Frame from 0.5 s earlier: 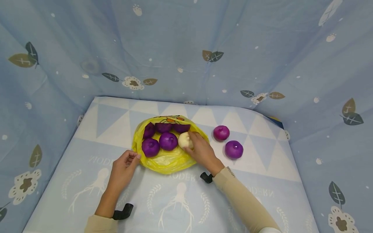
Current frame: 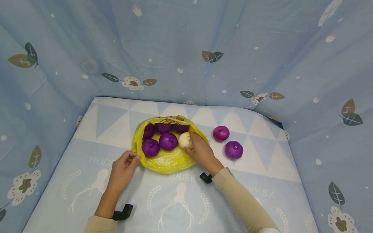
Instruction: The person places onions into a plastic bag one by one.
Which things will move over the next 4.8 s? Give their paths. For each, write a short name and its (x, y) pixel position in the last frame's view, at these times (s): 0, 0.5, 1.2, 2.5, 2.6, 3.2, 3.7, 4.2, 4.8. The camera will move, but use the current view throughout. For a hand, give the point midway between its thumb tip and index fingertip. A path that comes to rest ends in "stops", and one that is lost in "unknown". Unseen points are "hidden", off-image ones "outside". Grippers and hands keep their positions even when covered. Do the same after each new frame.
right hand: (185, 140) (185, 140) (191, 144) (235, 146) (236, 146) (235, 150) (234, 152) stops

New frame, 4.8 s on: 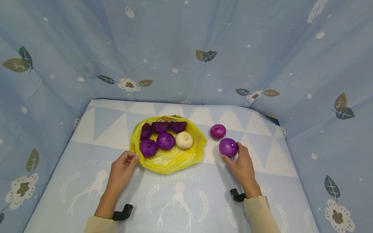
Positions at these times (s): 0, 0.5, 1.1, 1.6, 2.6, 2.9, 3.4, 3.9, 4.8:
purple onion: (228, 148) (217, 147) (197, 146) (172, 153) (160, 161) (159, 163) (161, 161) stops
right hand: (229, 150) (218, 149) (197, 149) (172, 155) (159, 162) (159, 163) (162, 162) (165, 161) (200, 145)

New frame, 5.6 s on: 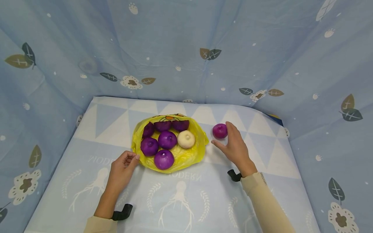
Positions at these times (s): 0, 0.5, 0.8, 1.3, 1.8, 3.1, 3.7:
magenta onion: (220, 131) (220, 131) (219, 131) (220, 131) (220, 131) (221, 137) (205, 141)
right hand: (218, 132) (219, 132) (219, 131) (219, 131) (219, 130) (220, 137) (203, 143)

